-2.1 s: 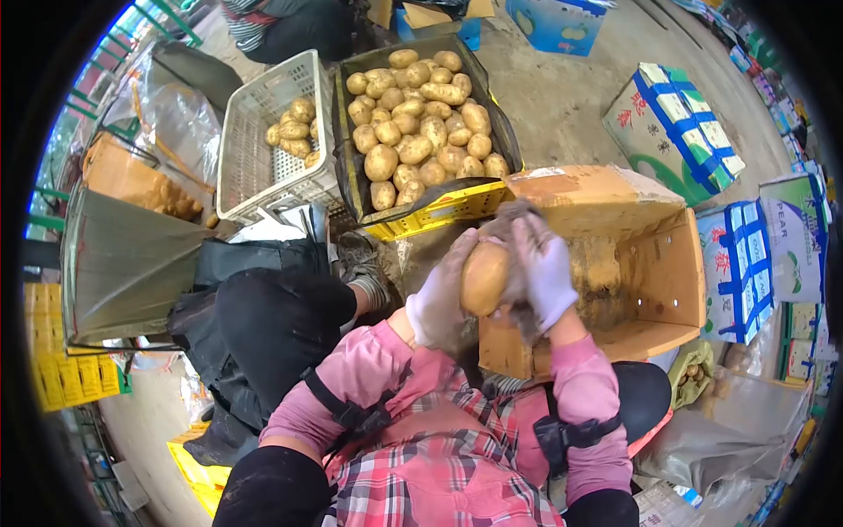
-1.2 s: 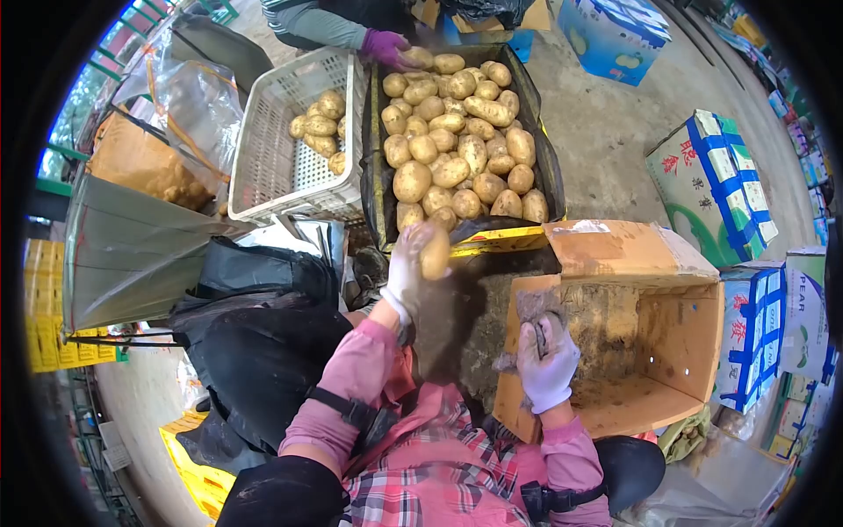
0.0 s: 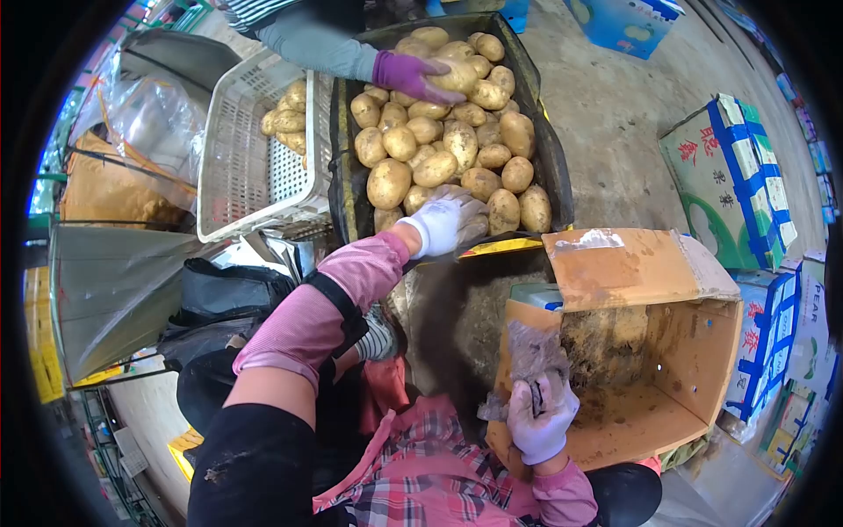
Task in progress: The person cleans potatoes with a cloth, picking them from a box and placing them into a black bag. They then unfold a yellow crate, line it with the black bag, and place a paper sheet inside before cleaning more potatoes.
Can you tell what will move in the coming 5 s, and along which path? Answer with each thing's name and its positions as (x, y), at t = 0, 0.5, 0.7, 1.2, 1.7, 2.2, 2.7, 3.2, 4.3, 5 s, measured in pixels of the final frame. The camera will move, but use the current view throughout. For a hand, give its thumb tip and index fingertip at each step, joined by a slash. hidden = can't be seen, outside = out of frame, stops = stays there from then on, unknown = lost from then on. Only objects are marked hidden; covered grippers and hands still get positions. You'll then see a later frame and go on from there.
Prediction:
gray cleaning cloth: (537, 361) (563, 339) (607, 388) (526, 451) (615, 410) (590, 376) hidden hidden hidden hidden
yellow folding crate: (184, 452) (184, 452) (184, 452) (184, 452) (184, 452) (184, 452) (184, 452) (241, 488) (103, 456) (136, 478)
left hand: (482, 228)/(481, 210) (466, 323)/(463, 271) (417, 401)/(395, 323) (208, 425)/(187, 415) (197, 405)/(175, 383) (228, 349)/(213, 333) (179, 438)/(175, 443) (230, 492)/(230, 500) (130, 489)/(118, 480) (131, 491)/(127, 482)
right hand: (522, 381)/(530, 385) (544, 383)/(551, 373) (648, 408)/(665, 375) (543, 472)/(577, 420) (634, 424)/(671, 404) (570, 362)/(577, 347) (586, 398)/(600, 380) (565, 413)/(573, 386) outside outside/(430, 526)

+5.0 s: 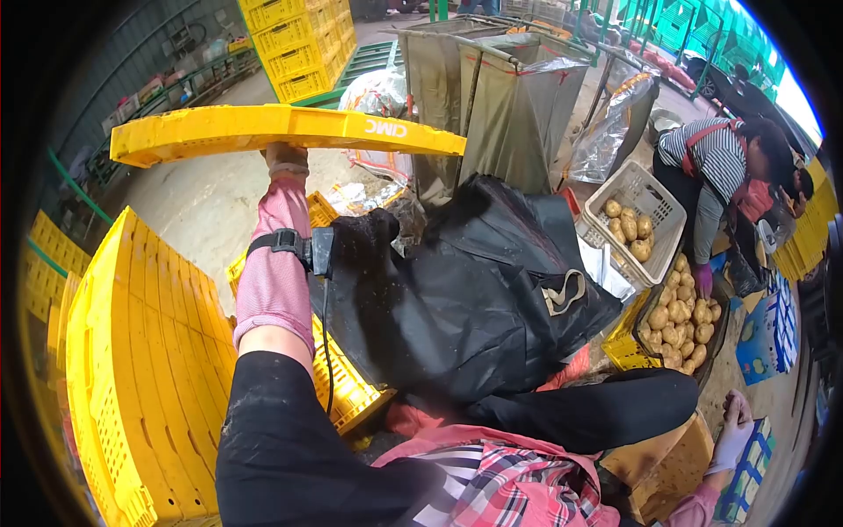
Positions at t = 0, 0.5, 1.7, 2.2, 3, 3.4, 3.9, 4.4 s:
yellow folding crate: (287, 133) (290, 129) (355, 130) (572, 168) (719, 502) (692, 489) (682, 501) (683, 507)
left hand: (269, 122)/(275, 114) (265, 134)/(277, 120) (319, 138)/(330, 134) (432, 120)/(448, 115) (788, 443)/(789, 441) (758, 441)/(757, 440) (757, 433)/(758, 430) (757, 440)/(762, 432)
right hand: (736, 398)/(732, 392) (738, 413)/(733, 407) (702, 341)/(702, 322) (630, 294)/(645, 247) outside outside outside (719, 471)/(726, 468)

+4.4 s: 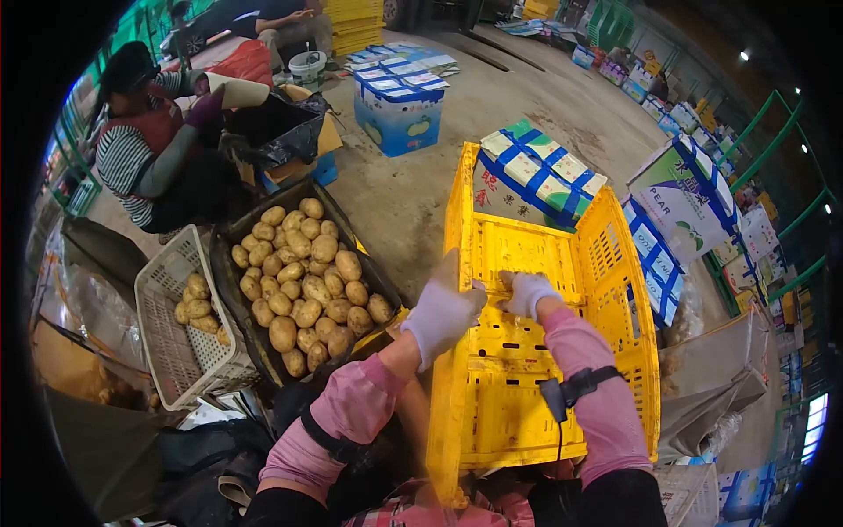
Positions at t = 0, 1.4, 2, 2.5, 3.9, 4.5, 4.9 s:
yellow folding crate: (540, 329) (547, 325) (555, 329) (550, 309) stops
black mesh bag: (303, 283) (303, 283) (303, 283) (303, 283) (297, 289) (297, 289) (287, 290)
left hand: (485, 288)/(478, 255) (493, 287)/(490, 269) (458, 297)/(445, 277) (279, 390)/(294, 396) (332, 353)/(332, 346) (345, 344)/(343, 337) (323, 307)/(325, 320)
right hand: (510, 302)/(513, 277) (517, 461)/(534, 465) (548, 496)/(552, 463) (289, 428)/(288, 373) (337, 345)/(352, 341) (325, 348)/(335, 348) (283, 279)/(293, 283)

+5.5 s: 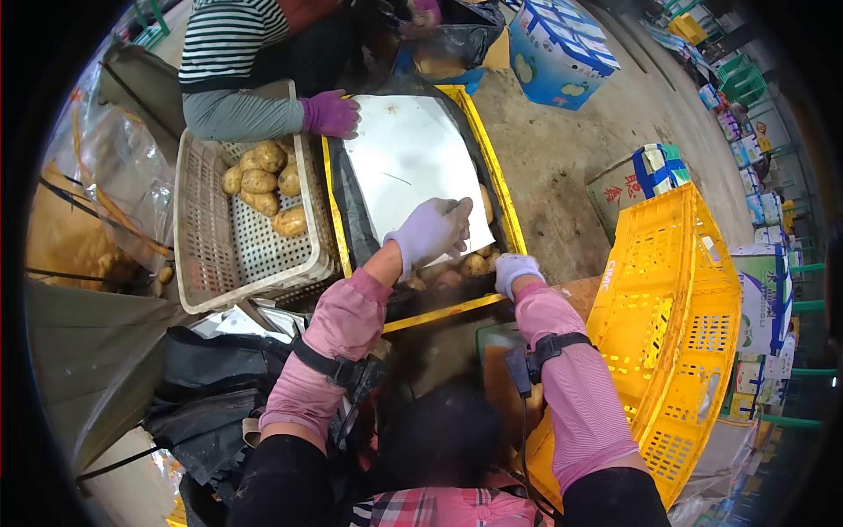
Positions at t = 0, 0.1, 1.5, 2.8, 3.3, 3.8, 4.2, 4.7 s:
yellow folding crate: (655, 345) (655, 345) (646, 358) hidden (627, 388) (644, 405) (656, 419) (656, 419)
black mesh bag: hidden hidden hidden hidden (274, 515) (269, 522) outside (235, 526)
left hand: (473, 203)/(463, 234) (467, 193)/(457, 218) (423, 167)/(415, 165) unknown
right hand: (500, 281)/(500, 271) (509, 274)/(508, 265) (691, 489)/(698, 476) unknown

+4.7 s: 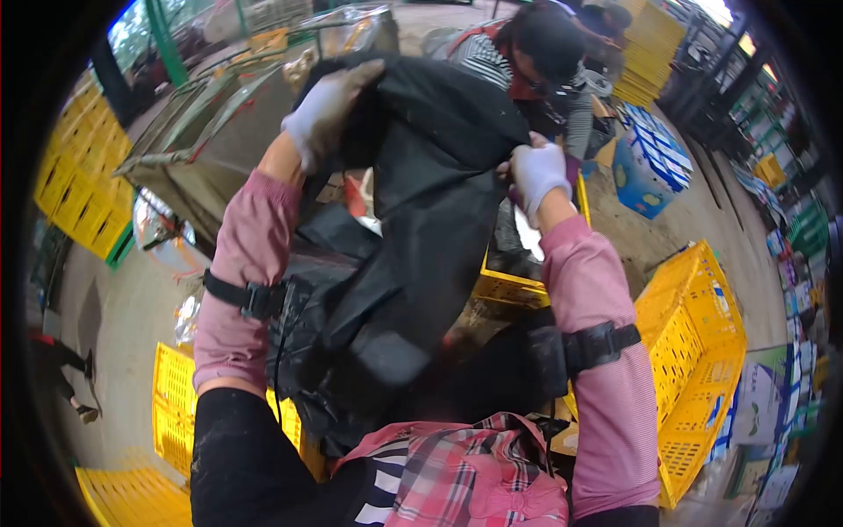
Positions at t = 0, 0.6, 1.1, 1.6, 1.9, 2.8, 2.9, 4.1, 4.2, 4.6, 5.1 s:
black mesh bag: (421, 191) (756, 264) (688, 365) (724, 367) (713, 411) (717, 394) (710, 397) (712, 433) (698, 434) (677, 417) (708, 357)
black mesh bag: (408, 237) (718, 189) (657, 337) (695, 337) (719, 352) (707, 325) (716, 349) (719, 296) (687, 249) (395, 245) (395, 245)
left hand: (384, 67)/(391, 79) (747, 243)/(723, 178) (697, 340)/(705, 321) (721, 359)/(731, 346) (717, 402)/(701, 389) (745, 296)/(746, 280) (749, 333)/(750, 317) (720, 247)/(706, 235) (628, 153)/(618, 151) (214, 298)/(211, 298) (724, 296)/(710, 312)
right hand: (515, 150)/(506, 139) (814, 308)/(804, 306) (725, 389)/(740, 388) (761, 334)/(754, 336) (781, 346)/(770, 349) (750, 328)/(753, 327) (752, 327)/(755, 328) (786, 390)/(788, 378) (760, 386)/(762, 377) (740, 297)/(738, 293) (727, 275)/(730, 276)

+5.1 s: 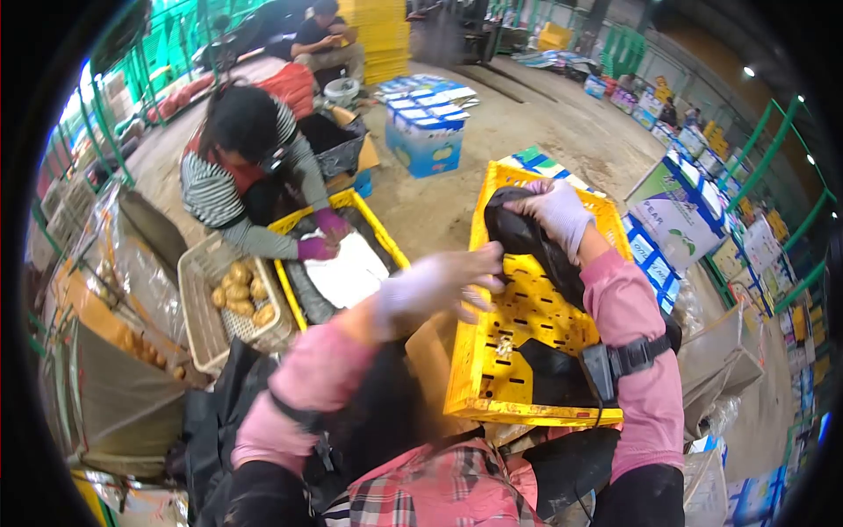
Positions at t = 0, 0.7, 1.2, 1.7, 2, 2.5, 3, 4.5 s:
black mesh bag: (553, 290) (562, 274) (555, 251) (549, 245) (556, 239) (581, 284) (605, 300) (612, 321)
left hand: (489, 256)/(499, 270) (451, 195)/(458, 198) (473, 163)/(483, 150) (466, 221)/(465, 222) (462, 233)/(457, 221) (544, 308)/(550, 305) (557, 377)/(594, 366) (523, 374)/(523, 359)
right hand: (506, 201)/(514, 196) (655, 229)/(652, 217) (624, 212)/(616, 204) (633, 253)/(629, 248) (578, 244)/(568, 213) (647, 356)/(646, 339) (685, 377)/(680, 375) (664, 406)/(662, 403)

